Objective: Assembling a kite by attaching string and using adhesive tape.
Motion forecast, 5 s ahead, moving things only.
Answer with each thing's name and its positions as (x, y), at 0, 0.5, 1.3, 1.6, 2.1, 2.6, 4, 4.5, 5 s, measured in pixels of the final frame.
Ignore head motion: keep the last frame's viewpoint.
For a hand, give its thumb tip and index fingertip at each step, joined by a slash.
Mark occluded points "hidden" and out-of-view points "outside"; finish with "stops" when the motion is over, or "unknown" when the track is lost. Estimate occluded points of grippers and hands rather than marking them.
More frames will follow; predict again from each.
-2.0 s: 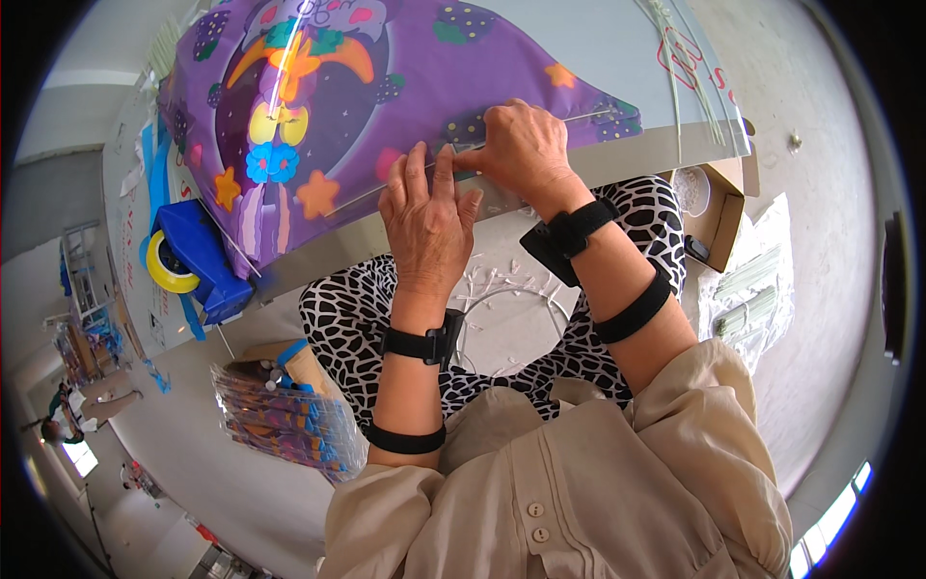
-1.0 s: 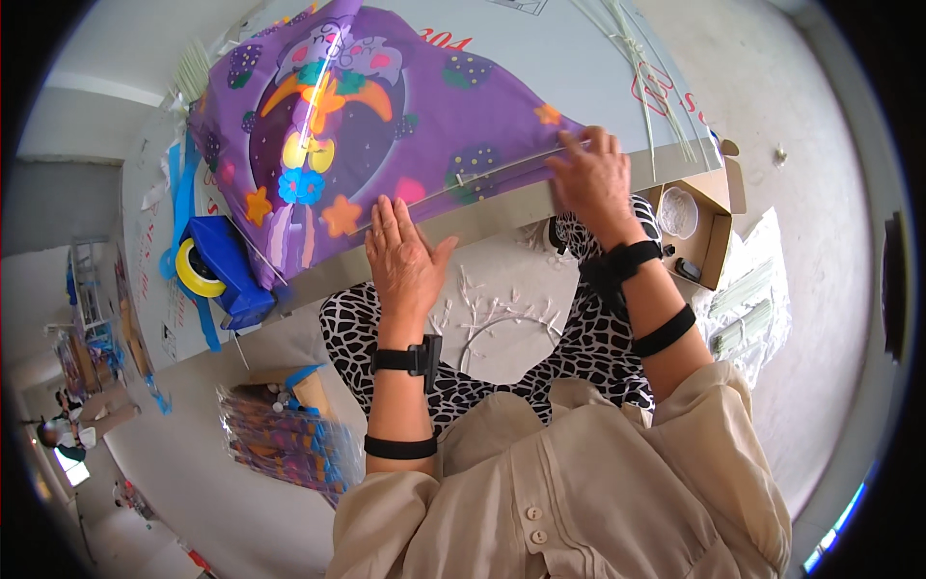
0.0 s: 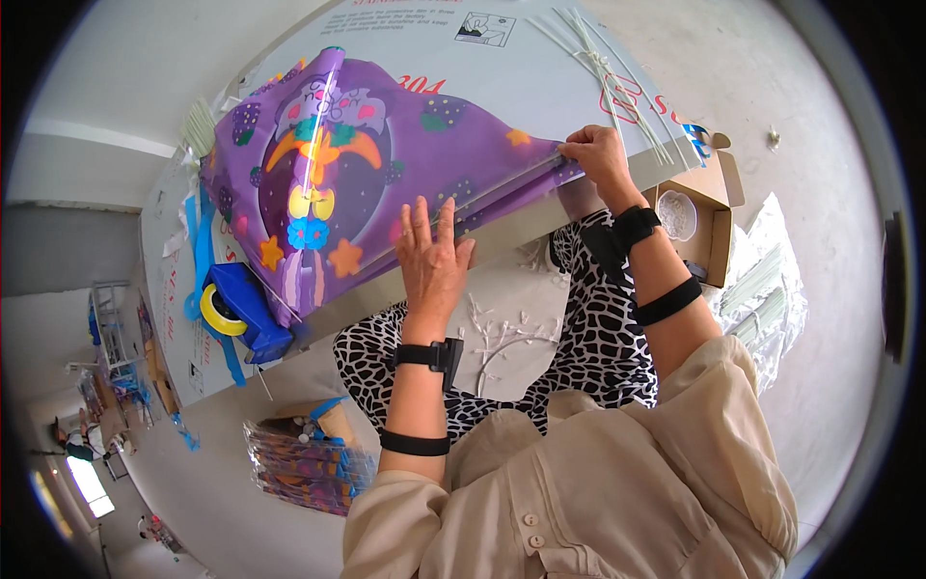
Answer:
purple printed kite sheet: (379, 162) (379, 161) (258, 181) (258, 178) hidden hidden hidden hidden hidden
thin white kite rod with connector: hidden hidden hidden hidden hidden (445, 210) (457, 223) stops
left hand: (467, 241)/(447, 203) (418, 231)/(411, 214) (252, 248)/(242, 253) (259, 248)/(238, 243) (373, 284)/(362, 272) (406, 253)/(397, 237) (441, 233)/(439, 232) stops
right hand: (561, 146)/(569, 147) (572, 140)/(575, 147) (623, 142)/(635, 149) (635, 122)/(647, 120) (648, 126)/(649, 128) (549, 177)/(539, 176) (486, 216)/(477, 208) stops

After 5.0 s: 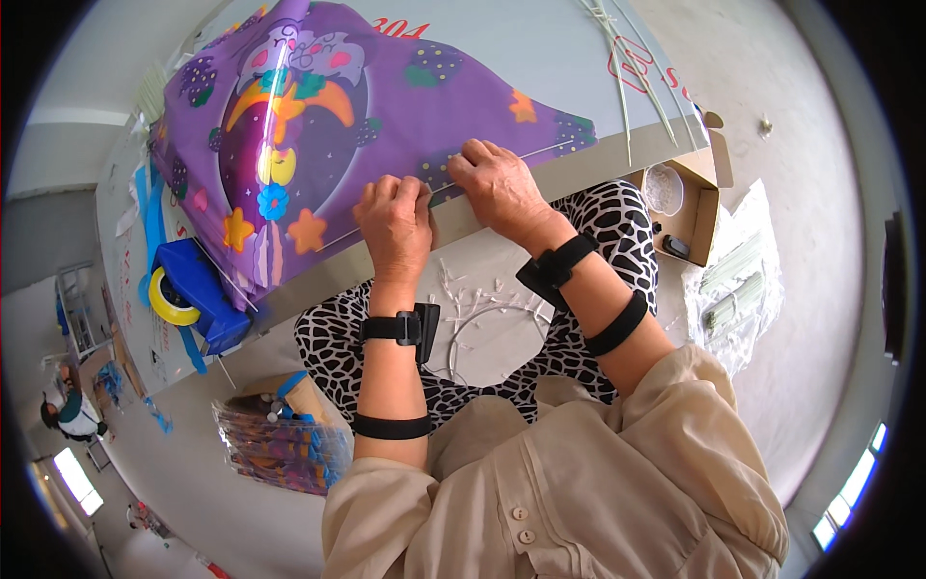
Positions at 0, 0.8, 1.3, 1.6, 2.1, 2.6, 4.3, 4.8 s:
thin white kite rod with connector: (440, 188) (442, 185) (442, 187) (431, 191) (418, 203) stops
thin white stick: (229, 283) (229, 283) (229, 283) (229, 283) (229, 283) (279, 335) (253, 347) (258, 345)
left hand: (425, 196)/(422, 194) (426, 195)/(424, 191) (422, 197)/(421, 193) (282, 261)/(276, 263) (265, 299)/(281, 303) (270, 402)/(285, 404) (182, 257)/(186, 256) (166, 251)/(165, 253)
right hand: (470, 180)/(462, 173) (472, 179)/(465, 172) (469, 176)/(468, 173) (468, 177)/(464, 167) (325, 309)/(333, 300) (339, 405)/(346, 415) (336, 407)/(343, 411) (323, 388)/(330, 390)

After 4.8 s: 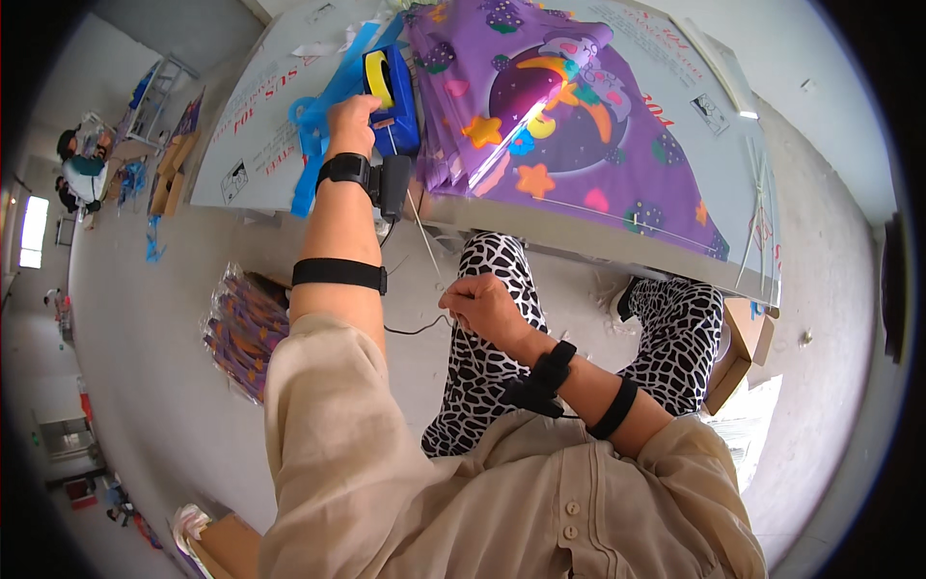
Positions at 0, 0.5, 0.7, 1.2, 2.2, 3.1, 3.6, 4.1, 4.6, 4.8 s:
thin white stick: (420, 224) (420, 230) (416, 235) (432, 258) hidden hidden (420, 177) stops
long strip of clear tape: hidden hidden hidden hidden hidden hidden hidden (624, 277) (624, 239) (626, 237)
left hand: (379, 92)/(375, 92) (434, 322)/(435, 329) (442, 356)/(444, 358) (442, 359)/(445, 361) (442, 384)/(439, 382) (428, 396)/(426, 395) (403, 387)/(404, 378) (465, 296)/(461, 296) (488, 210)/(486, 210) (493, 206)/(490, 207)
right hand: (446, 303)/(447, 310) (438, 290)/(443, 295) (435, 293)/(439, 297) (444, 304)/(447, 310) (385, 124)/(392, 129) (388, 136)/(393, 138) (518, 111)/(517, 110) (729, 276)/(733, 277) (710, 260)/(708, 265) (714, 256)/(712, 260)

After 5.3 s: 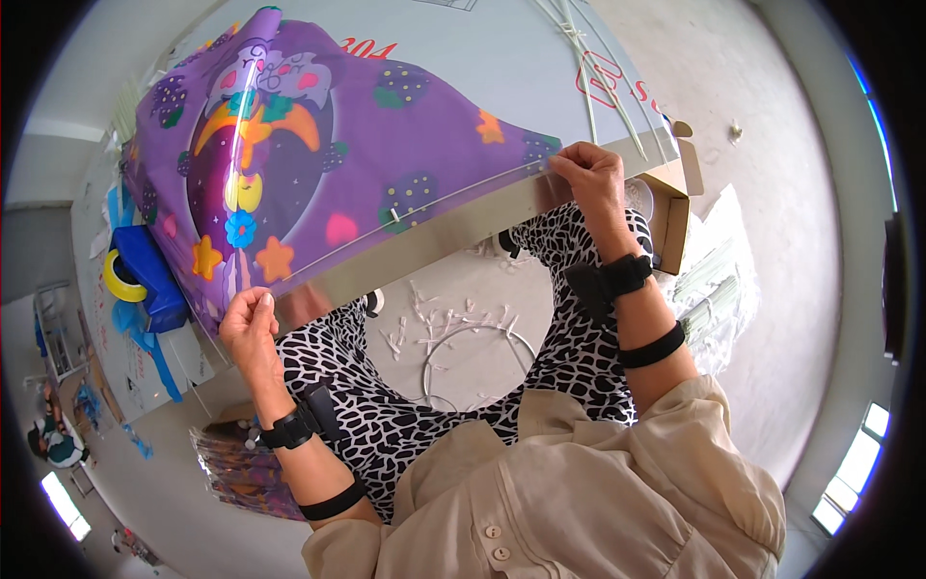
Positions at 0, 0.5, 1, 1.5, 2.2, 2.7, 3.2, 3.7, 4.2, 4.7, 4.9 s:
long strip of clear tape: (411, 229) (409, 223) (403, 219) (407, 217) (408, 217) (408, 215) (392, 218) (398, 206) hidden hidden hidden
left hand: (267, 294)/(267, 293) (268, 288)/(267, 283) (273, 282)/(269, 274) (282, 273)/(281, 278) (287, 276)/(281, 284) (284, 276)/(278, 286) (399, 256)/(372, 214) (338, 278)/(283, 260) (138, 326)/(141, 326) (133, 294)/(136, 293) (149, 302)/(151, 302)
right hand: (554, 159)/(556, 166) (544, 158)/(551, 160) (544, 154)/(556, 157) (548, 153)/(559, 160) (549, 150)/(563, 156) (554, 151)/(566, 153) (415, 257)/(404, 202) (489, 210)/(526, 148) (459, 231)/(471, 211) (464, 233)/(471, 228) (467, 231)/(474, 226)

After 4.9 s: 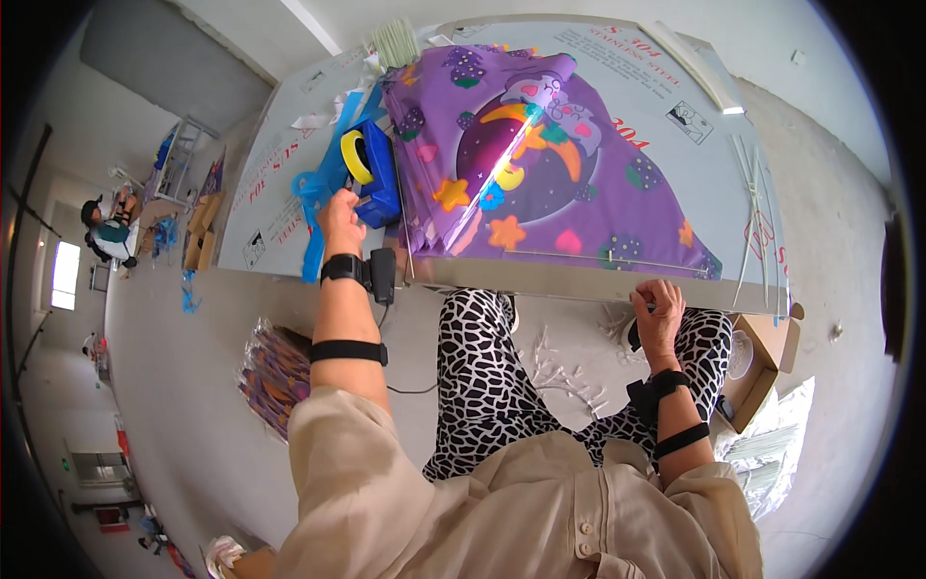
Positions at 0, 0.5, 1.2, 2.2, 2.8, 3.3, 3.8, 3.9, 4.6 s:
thin white kite rod with connector: (609, 259) (609, 259) (609, 259) (609, 259) (629, 259) (630, 259) (626, 259) (624, 258) (616, 257)
short piece of clear tape: hidden hidden (356, 202) (566, 245) (591, 235) (593, 238) (594, 229) (592, 220) (579, 255)
left hand: (353, 192)/(351, 194) (360, 224)/(361, 227) (353, 207)/(344, 208) (549, 238)/(537, 221) (590, 243)/(591, 235) (589, 243)/(595, 242) (599, 238)/(595, 233) (602, 234)/(593, 221) (572, 245)/(585, 256)
right hand: (637, 297)/(644, 296) (638, 296)/(644, 297) (637, 296)/(642, 297) (637, 298)/(638, 294) (644, 265)/(648, 261) (635, 264)/(639, 257) (620, 266)/(635, 259) (619, 266)/(633, 258) (613, 249)/(632, 261)

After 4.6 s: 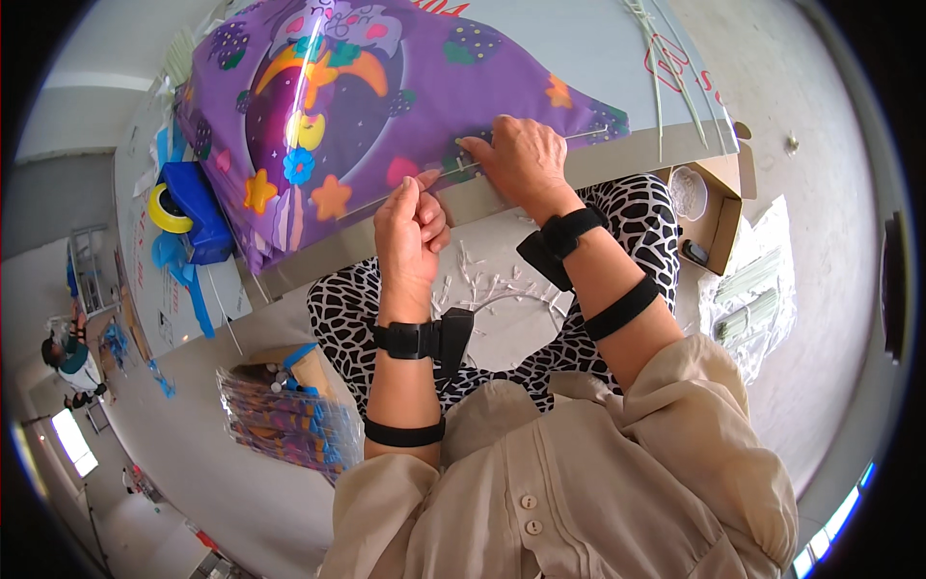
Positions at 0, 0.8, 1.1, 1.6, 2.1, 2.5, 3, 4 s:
left hand: (406, 174)/(433, 176) (414, 167)/(446, 174) (416, 167)/(447, 176) (430, 172)/(431, 166) (477, 207)/(446, 164) (484, 217)/(445, 161) (430, 231)/(374, 188) (361, 215)/(347, 188)
right hand: (469, 149)/(503, 150) (474, 147)/(504, 151) (460, 171)/(504, 156) (464, 177)/(502, 151) (472, 171)/(504, 147) (479, 198)/(469, 153) (585, 131)/(599, 112) (615, 74)/(619, 91)

